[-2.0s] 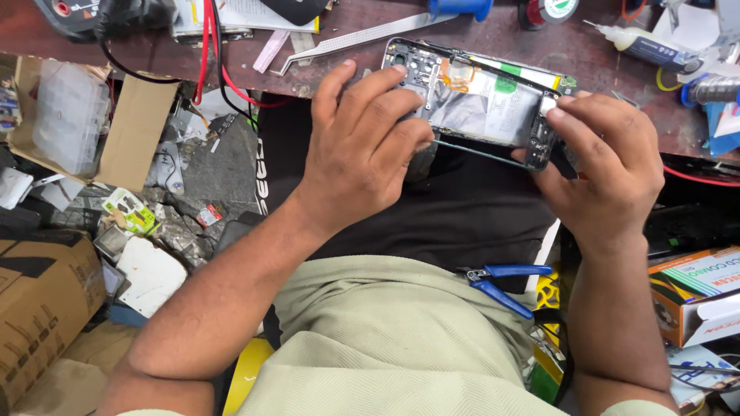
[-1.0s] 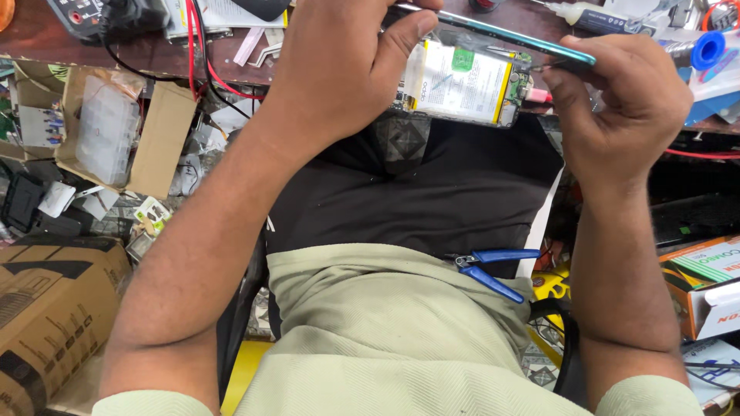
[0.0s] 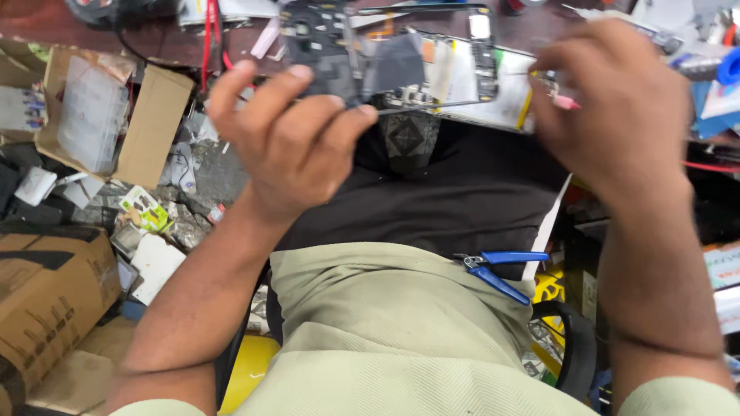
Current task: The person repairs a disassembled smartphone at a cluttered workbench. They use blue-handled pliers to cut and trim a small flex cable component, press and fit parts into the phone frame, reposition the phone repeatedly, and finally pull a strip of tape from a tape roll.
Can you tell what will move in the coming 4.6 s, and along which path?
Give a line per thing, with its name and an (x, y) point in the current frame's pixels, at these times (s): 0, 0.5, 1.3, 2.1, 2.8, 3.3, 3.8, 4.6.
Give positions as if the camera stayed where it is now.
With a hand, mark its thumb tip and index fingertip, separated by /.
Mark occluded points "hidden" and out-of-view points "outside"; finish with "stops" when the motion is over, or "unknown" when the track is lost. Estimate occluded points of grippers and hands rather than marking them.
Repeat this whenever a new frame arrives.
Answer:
black phone midframe: (388, 55) (418, 60) (406, 60) hidden hidden hidden hidden (436, 65)
left hand: (350, 111)/(361, 108) (377, 112)/(381, 114) (363, 105)/(374, 96) (371, 112)/(386, 100) unknown
right hand: (538, 84)/(548, 74) (434, 103)/(447, 100) (425, 93)/(427, 93) (436, 113)/(435, 104) unknown

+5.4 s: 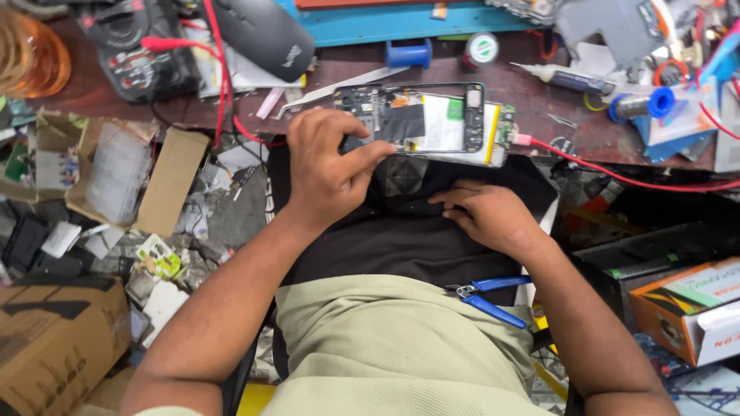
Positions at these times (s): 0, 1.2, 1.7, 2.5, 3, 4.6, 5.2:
roll of masking tape: hidden hidden hidden hidden hidden outside (617, 136)
left hand: (378, 159)/(387, 151) (361, 160)/(379, 147) (366, 160)/(384, 153) (375, 157)/(379, 155) (377, 161)/(384, 151) (415, 198)/(411, 189) (569, 204)/(608, 170)
right hand: (449, 216)/(433, 201) (445, 211)/(427, 195) (445, 214)/(428, 199) (442, 221)/(426, 207) (446, 220)/(431, 206) outside (555, 195)/(603, 159)

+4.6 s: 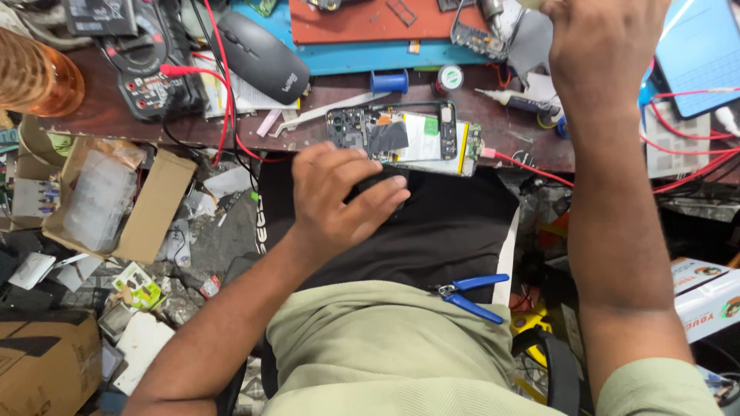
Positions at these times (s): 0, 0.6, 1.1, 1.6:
roll of masking tape: (534, 3) (553, 124) (546, 120) (542, 123)
left hand: (402, 192)/(399, 181) (523, 176)/(543, 141) (528, 181)/(528, 169) (516, 174)/(507, 178)
right hand: (560, 21)/(572, 8) (515, 179)/(548, 147) (525, 159)/(540, 126) (509, 178)/(532, 127)

